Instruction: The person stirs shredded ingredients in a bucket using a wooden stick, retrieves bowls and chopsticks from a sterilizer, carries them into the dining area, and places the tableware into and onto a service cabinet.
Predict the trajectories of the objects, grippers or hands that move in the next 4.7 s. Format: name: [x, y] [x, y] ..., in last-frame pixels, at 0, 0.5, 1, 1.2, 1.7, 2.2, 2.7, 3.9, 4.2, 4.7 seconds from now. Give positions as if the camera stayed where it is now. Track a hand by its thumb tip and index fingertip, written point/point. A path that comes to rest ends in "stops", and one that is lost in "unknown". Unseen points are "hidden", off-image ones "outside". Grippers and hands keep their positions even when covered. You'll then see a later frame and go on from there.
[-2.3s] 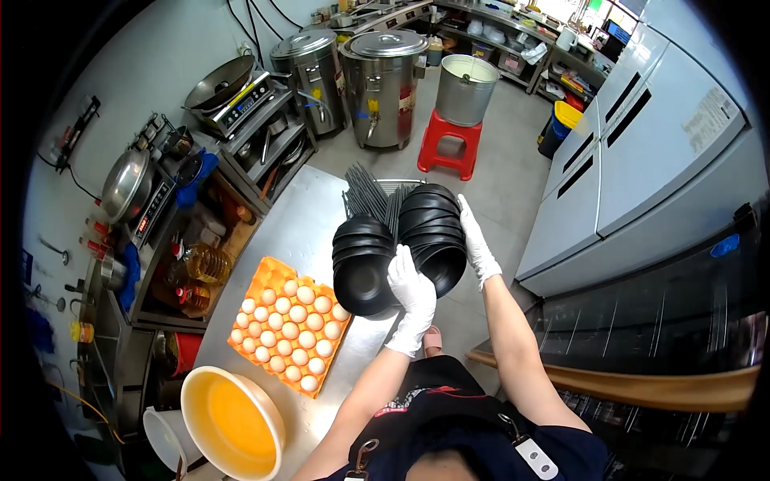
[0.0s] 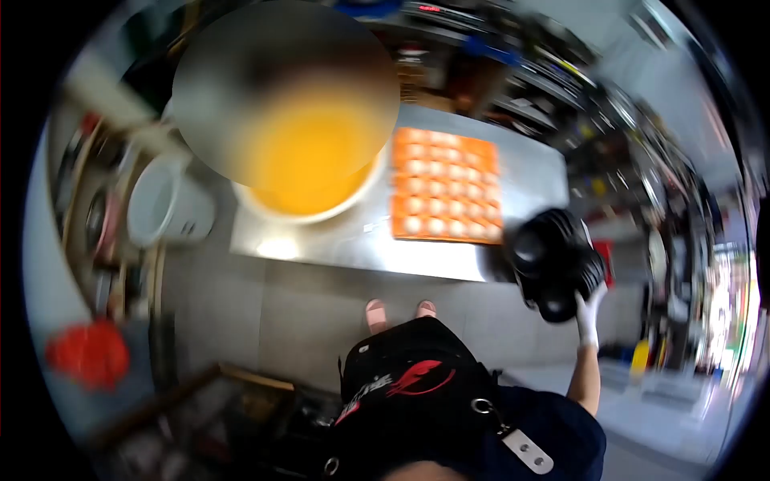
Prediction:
metal mesh tray of black chopsticks: [556, 259] [562, 254] [569, 249] [576, 245] [585, 245] [570, 241] [560, 242] [431, 332] [320, 360] [170, 351]
short stack of black bowls: [541, 240] [540, 240] [538, 240] [546, 239] [557, 238] [539, 238] [531, 243] [380, 371] [293, 400] [178, 396]
tall stack of black bowls: [569, 284] [570, 283] [571, 282] [577, 279] [581, 276] [567, 277] [563, 278] [455, 367] [359, 391] [197, 373]
black glass sterilizer door with gold trim: [199, 421] [211, 397] [232, 360] [292, 344] outside stops

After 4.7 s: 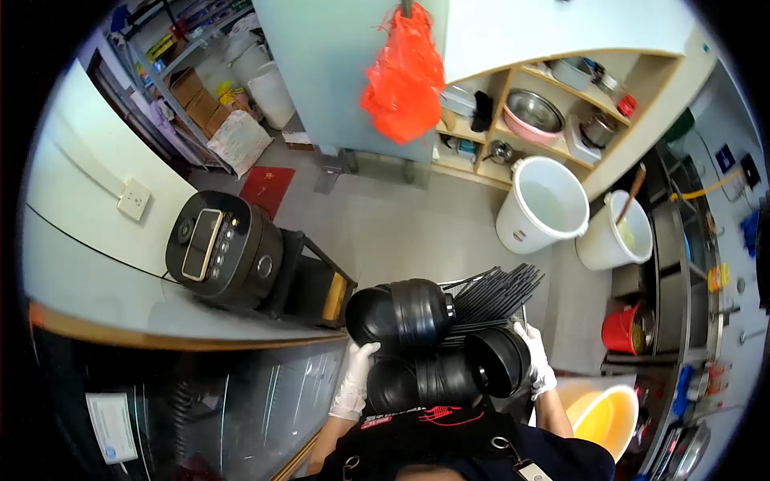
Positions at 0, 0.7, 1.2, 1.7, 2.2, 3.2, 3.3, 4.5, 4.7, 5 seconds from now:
metal mesh tray of black chopsticks: [463, 328] [354, 137] [282, 108] [218, 113] [158, 153] [88, 276] [86, 289] [88, 421] [89, 434] hidden
short stack of black bowls: [399, 315] [310, 155] [254, 133] [199, 139] [151, 177] [90, 296] [89, 308] [96, 437] [97, 450] hidden
tall stack of black bowls: [443, 373] [356, 164] [289, 122] [225, 125] [169, 152] [94, 269] [92, 282] [90, 417] [90, 431] hidden
left hand: [376, 344]/[379, 331] [302, 171]/[303, 172] [250, 140]/[250, 144] [191, 139]/[193, 142] [149, 174]/[150, 178] [91, 290]/[93, 294] [90, 303]/[93, 307] [96, 437]/[98, 438] [98, 449]/[100, 450] unknown
right hand: [515, 325]/[507, 320] [391, 123]/[387, 129] [306, 92]/[306, 98] [247, 98]/[246, 102] [170, 136]/[171, 141] [88, 261]/[91, 265] [86, 275]/[88, 278] [83, 408]/[86, 410] [83, 422]/[86, 424] unknown

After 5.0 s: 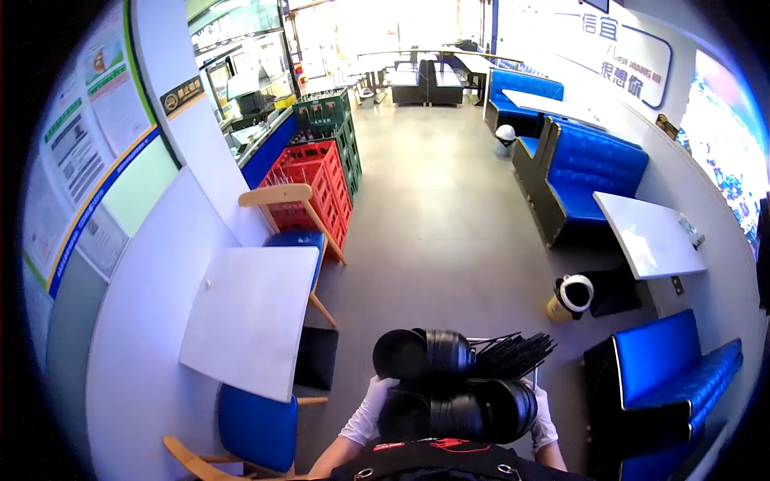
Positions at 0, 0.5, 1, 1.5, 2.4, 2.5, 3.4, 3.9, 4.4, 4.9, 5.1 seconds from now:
metal mesh tray of black chopsticks: [479, 373] [460, 242] [453, 172] [435, 132] [401, 98] [395, 97] [344, 91] [314, 93] [284, 100] [257, 107] [247, 110]
short stack of black bowls: [422, 355] [412, 204] [418, 137] [406, 107] [380, 80] [376, 81] [330, 78] [300, 82] [272, 90] [245, 99] [236, 102]
tall stack of black bowls: [455, 411] [443, 248] [439, 165] [425, 124] [396, 89] [391, 89] [344, 81] [313, 84] [284, 90] [256, 98] [247, 102]
left hand: [397, 380]/[401, 375] [396, 229]/[398, 229] [408, 151]/[410, 154] [400, 119]/[401, 121] [377, 89]/[378, 89] [373, 88]/[373, 90] [330, 83]/[330, 85] [300, 87]/[300, 89] [274, 93]/[273, 95] [246, 102]/[246, 104] [237, 105]/[236, 107]
right hand: [524, 383]/[518, 381] [490, 226]/[486, 228] [474, 155]/[472, 158] [450, 116]/[448, 118] [410, 83]/[409, 85] [404, 83]/[404, 86] [350, 76]/[350, 78] [318, 80]/[318, 82] [287, 87]/[286, 88] [259, 95]/[258, 96] [250, 99]/[249, 100]

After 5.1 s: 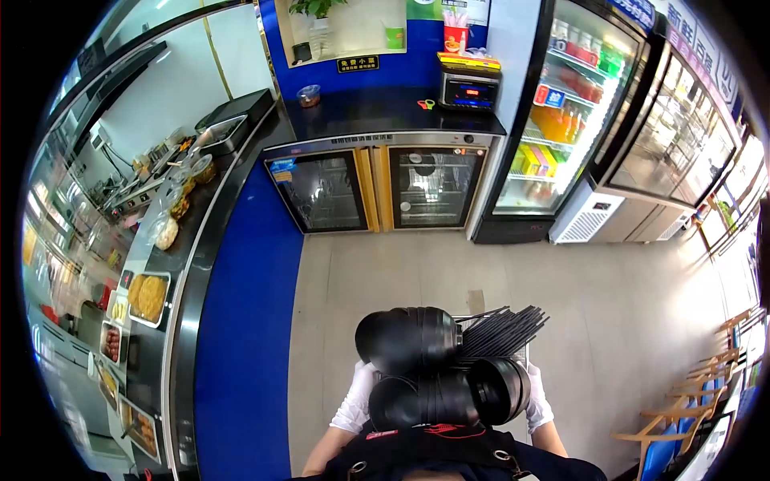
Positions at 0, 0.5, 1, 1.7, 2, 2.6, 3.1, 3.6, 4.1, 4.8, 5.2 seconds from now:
metal mesh tray of black chopsticks: [464, 356] [430, 211] [396, 142] [387, 122] [384, 113] stops
short stack of black bowls: [407, 339] [380, 183] [355, 112] [352, 97] [352, 91] [353, 85] stops
tall stack of black bowls: [448, 396] [422, 219] [379, 135] [375, 112] [374, 105] [373, 101] [373, 91] stops
gold-framed glass cabinet door with printed pattern: [432, 188] [432, 188] hidden hidden hidden hidden hidden [413, 179] [427, 166] [476, 202] [482, 194]
gold-framed glass cabinet door with sticker: [325, 190] [325, 190] [325, 190] [325, 190] [325, 190] [325, 190] [325, 190] [325, 190] [323, 190] [310, 216] [290, 237]
left hand: [384, 363]/[386, 352] [364, 202]/[368, 201] [341, 121]/[344, 122] [341, 104]/[342, 106] [342, 96]/[343, 100] [335, 95]/[340, 101] [325, 130]/[327, 132] [336, 171]/[338, 175] [358, 156]/[354, 156] [346, 193]/[341, 193] [306, 230]/[291, 223]
right hand: [518, 362]/[510, 361] [469, 189]/[464, 190] [425, 121]/[422, 124] [408, 103]/[405, 106] [406, 94]/[405, 98] [417, 87]/[415, 91] [388, 150]/[391, 152] [383, 163]/[388, 158] [380, 163]/[381, 158] [510, 243]/[509, 244] [467, 258]/[467, 264]

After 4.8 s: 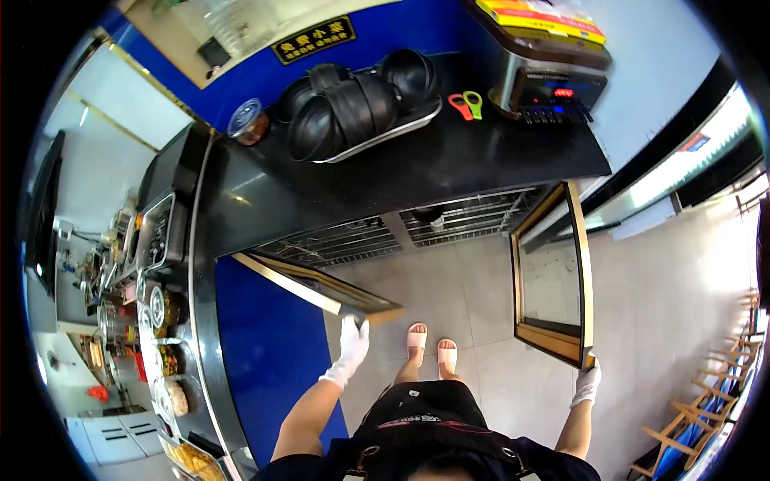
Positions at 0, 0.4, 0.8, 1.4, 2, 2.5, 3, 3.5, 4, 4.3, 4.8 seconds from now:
tall stack of black bowls: [361, 108] [361, 108] [361, 108] [352, 105] [353, 96] [375, 98] [502, 271] [482, 247] [474, 218] [474, 208] [474, 200]
gold-framed glass cabinet door with sticker: [319, 289] [303, 315] [269, 319] stops
left hand: [366, 323]/[358, 322] [330, 388]/[306, 373] [245, 250]/[254, 253] [321, 136]/[324, 128] [345, 125]/[344, 114] [362, 144]/[357, 121] [468, 289]/[465, 266] [456, 260]/[450, 247] [459, 221]/[451, 209] [455, 210]/[450, 198] [454, 202]/[454, 188]
right hand: [593, 354]/[591, 351] [539, 369]/[538, 370] [451, 120]/[451, 116] [388, 87]/[407, 67] [405, 74]/[418, 71] [468, 98]/[457, 86] [546, 279]/[540, 264] [506, 244]/[498, 237] [490, 199]/[482, 197] [484, 190]/[472, 192] [477, 181]/[481, 178]

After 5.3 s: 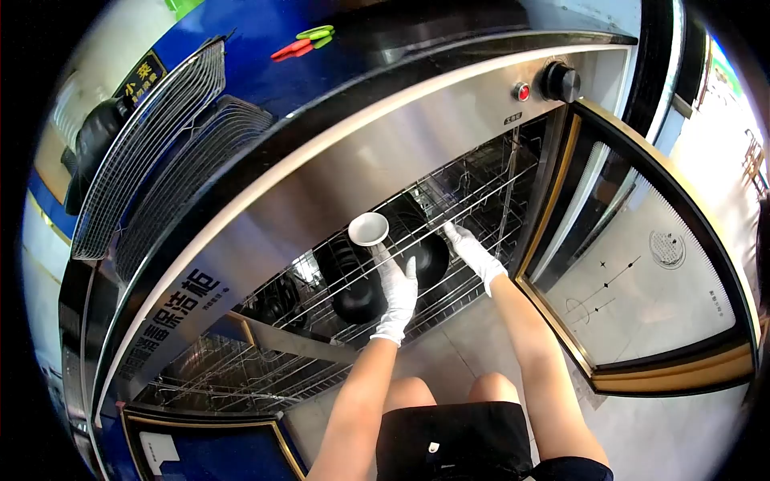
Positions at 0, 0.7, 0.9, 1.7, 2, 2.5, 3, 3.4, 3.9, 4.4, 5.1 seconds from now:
short stack of black bowls: [96, 142] [96, 142] [96, 142] [80, 137] hidden outside [435, 321] [426, 273] [424, 264] stops
row of nested black bowls: [351, 286] [351, 286] [351, 286] [351, 286] [351, 286] [351, 286] [351, 286] [351, 286] [351, 286] [351, 286] [367, 302]
left hand: [412, 257]/[378, 241] outside unknown
right hand: [443, 223]/[445, 226] outside/[355, 457] unknown

